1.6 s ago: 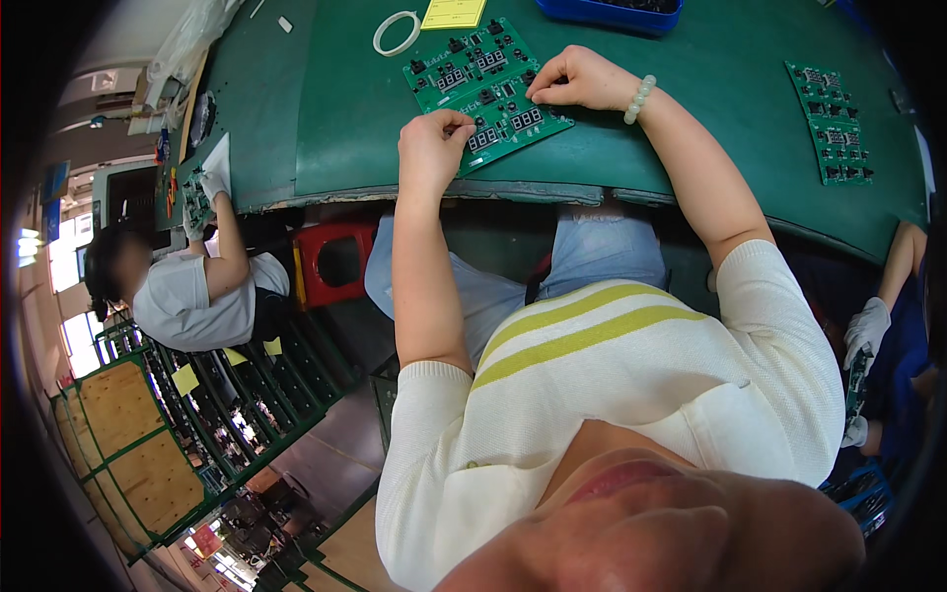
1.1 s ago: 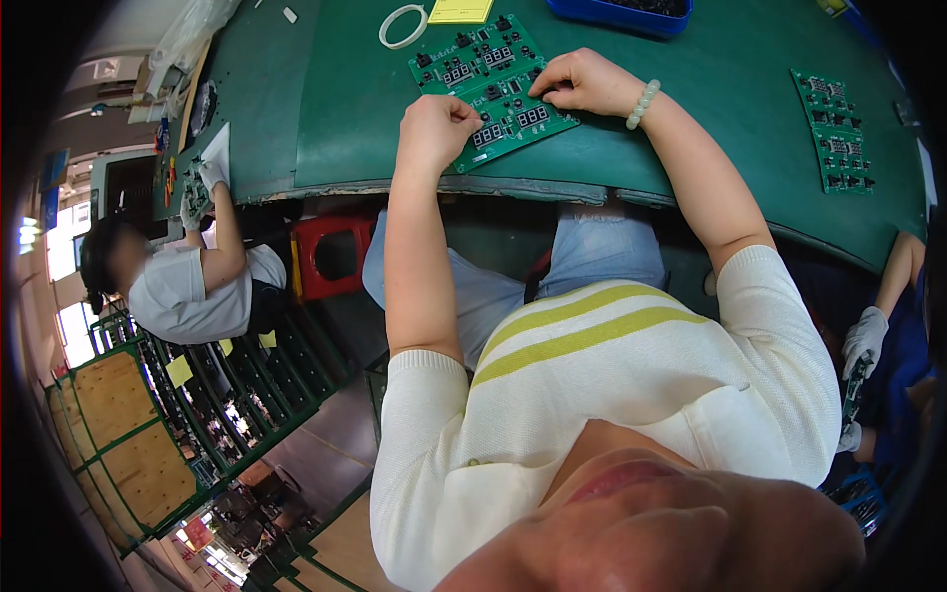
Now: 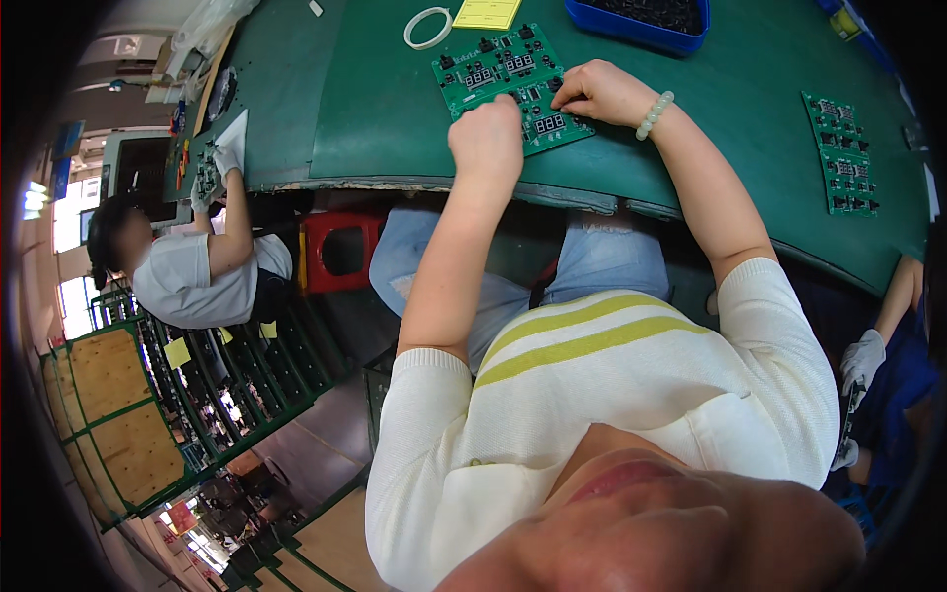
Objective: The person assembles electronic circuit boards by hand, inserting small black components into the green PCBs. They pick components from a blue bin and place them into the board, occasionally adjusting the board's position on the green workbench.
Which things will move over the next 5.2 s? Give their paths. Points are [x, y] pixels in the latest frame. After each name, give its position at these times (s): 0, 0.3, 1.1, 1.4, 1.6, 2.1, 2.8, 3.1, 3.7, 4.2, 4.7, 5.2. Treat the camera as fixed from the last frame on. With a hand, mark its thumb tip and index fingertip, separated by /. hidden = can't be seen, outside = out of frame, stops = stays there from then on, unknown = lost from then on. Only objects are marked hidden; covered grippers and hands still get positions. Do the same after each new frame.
green circuit board with digit displays: [511, 93] [511, 93] [511, 93] [511, 93] [511, 93] [511, 93] [510, 91] [507, 67] stops
handful of small black components: hidden [594, 86] [587, 85] [586, 75] [604, 78] hidden hidden hidden hidden hidden [573, 96] [559, 107]
left hand: [497, 120]/[494, 119] [513, 100]/[508, 96] [518, 105]/[511, 101] [524, 119]/[518, 113] [523, 120]/[524, 117] [525, 118]/[523, 115] [525, 156]/[497, 117] [526, 130]/[495, 89] [521, 130]/[481, 93] [517, 125]/[482, 94] [583, 129]/[576, 108] [582, 132]/[586, 113]
right hand: [566, 106]/[556, 101] [564, 69]/[545, 75] [558, 62]/[543, 73] [563, 58]/[551, 63] [568, 61]/[553, 56] [568, 81]/[565, 77] [578, 106]/[582, 98] [574, 83]/[574, 78] [583, 97]/[587, 90] [575, 85]/[585, 85] [567, 69]/[542, 74] [556, 88]/[532, 94]

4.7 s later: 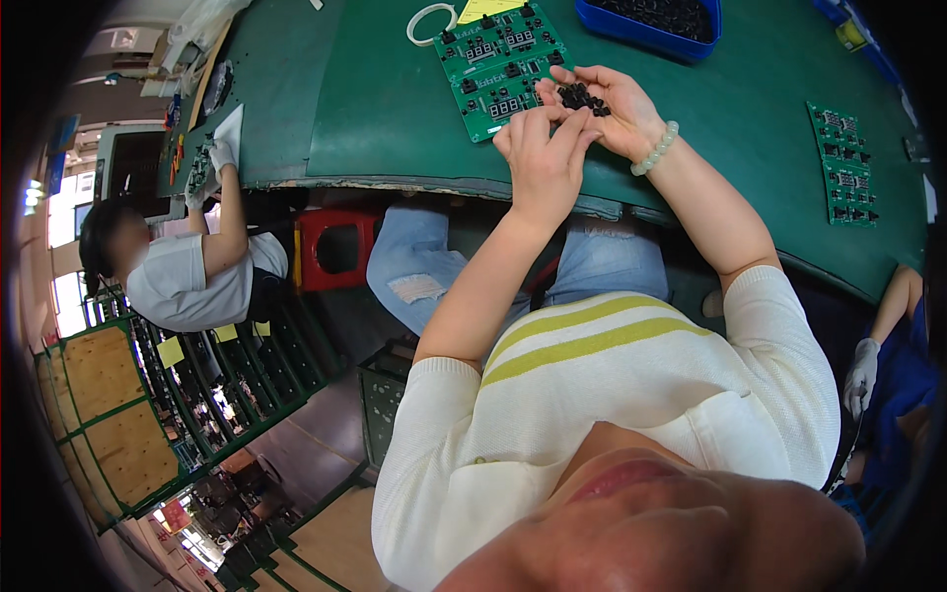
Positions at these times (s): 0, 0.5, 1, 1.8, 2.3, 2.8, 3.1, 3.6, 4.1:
handful of small black components: [582, 99] [567, 110] [577, 124] [596, 79] [593, 82] [585, 106] [584, 112] [589, 94] [602, 78]
left hand: [592, 134]/[586, 112] [591, 136]/[596, 117] [563, 111]/[564, 94] [536, 109]/[528, 97] [539, 116]/[538, 111] [557, 103]/[551, 88] [554, 111]/[555, 100] [541, 113]/[535, 105] [551, 107]/[551, 102]
right hand: [577, 71]/[551, 76] [564, 90]/[540, 96] [561, 89]/[540, 94] [580, 52]/[563, 52] [576, 62]/[560, 58] [561, 89]/[550, 97] [558, 100]/[541, 100] [567, 72]/[560, 83] [585, 49]/[571, 57]

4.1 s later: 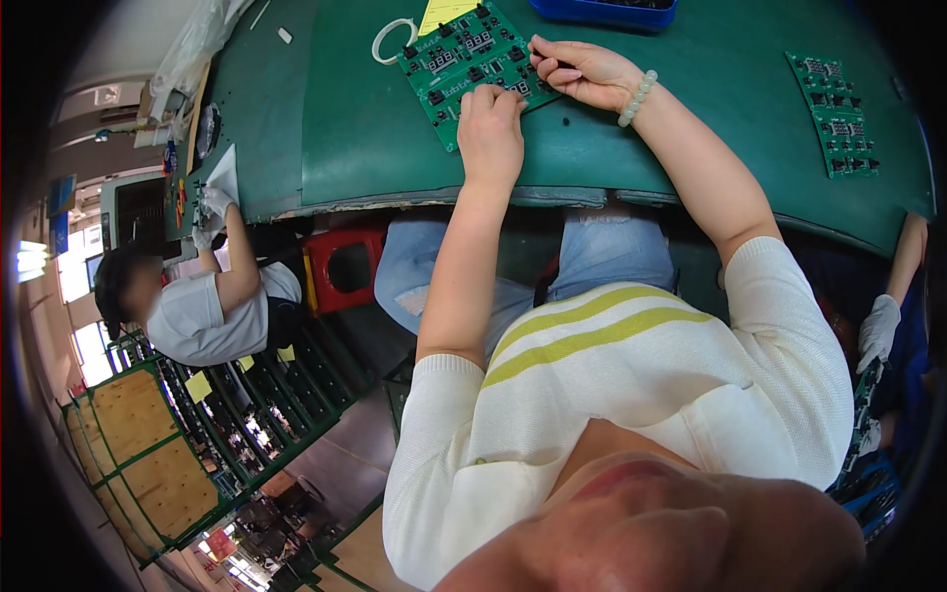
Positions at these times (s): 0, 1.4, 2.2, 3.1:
small black component: [565, 121] [580, 154] [510, 113] hidden
left hand: [519, 103]/[518, 99] [577, 160]/[572, 150] [508, 119]/[503, 114] [506, 123]/[501, 119]
right hand: [541, 39]/[530, 50] [524, 107]/[531, 95] [529, 107]/[538, 101] [521, 95]/[521, 88]

